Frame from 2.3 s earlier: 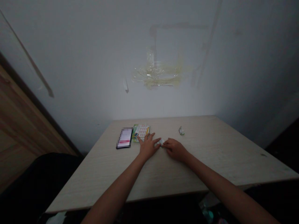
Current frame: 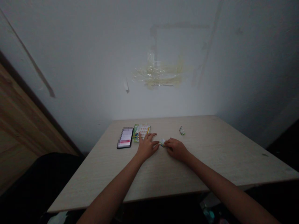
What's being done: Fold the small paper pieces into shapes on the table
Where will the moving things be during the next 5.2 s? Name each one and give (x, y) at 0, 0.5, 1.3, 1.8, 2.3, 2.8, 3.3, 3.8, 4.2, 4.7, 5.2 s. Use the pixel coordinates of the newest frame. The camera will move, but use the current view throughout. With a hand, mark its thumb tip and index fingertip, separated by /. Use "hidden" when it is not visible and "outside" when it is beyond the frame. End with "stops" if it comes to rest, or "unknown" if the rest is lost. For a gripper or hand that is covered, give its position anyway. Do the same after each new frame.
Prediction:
right hand: (169, 149)/(163, 147) (169, 149)/(163, 147) (169, 149)/(163, 147) (169, 149)/(163, 147) (168, 149)/(163, 147) (169, 149)/(163, 147) (169, 147)/(163, 146) (169, 147)/(163, 147) (168, 145)/(163, 145) (166, 144)/(163, 144) (166, 141)/(165, 144)

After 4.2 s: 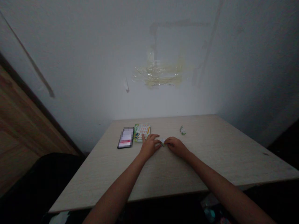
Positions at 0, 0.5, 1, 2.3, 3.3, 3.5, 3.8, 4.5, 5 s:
right hand: (169, 145)/(164, 145) (166, 143)/(164, 144) (167, 141)/(165, 143) (165, 140)/(167, 141) (166, 140)/(167, 141) (166, 141)/(167, 141) (168, 140)/(167, 138) (167, 143)/(164, 143) (168, 143)/(167, 142)

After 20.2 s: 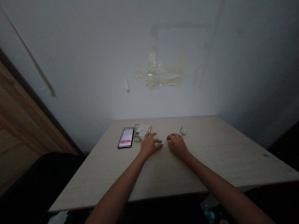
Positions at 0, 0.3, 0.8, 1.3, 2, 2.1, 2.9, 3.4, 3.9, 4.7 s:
right hand: (170, 142)/(167, 140) (167, 142)/(165, 140) (167, 141)/(165, 140) (165, 140)/(164, 137) (164, 140)/(164, 138) (165, 140)/(164, 138) (166, 144)/(164, 142) (168, 145)/(163, 145) stops

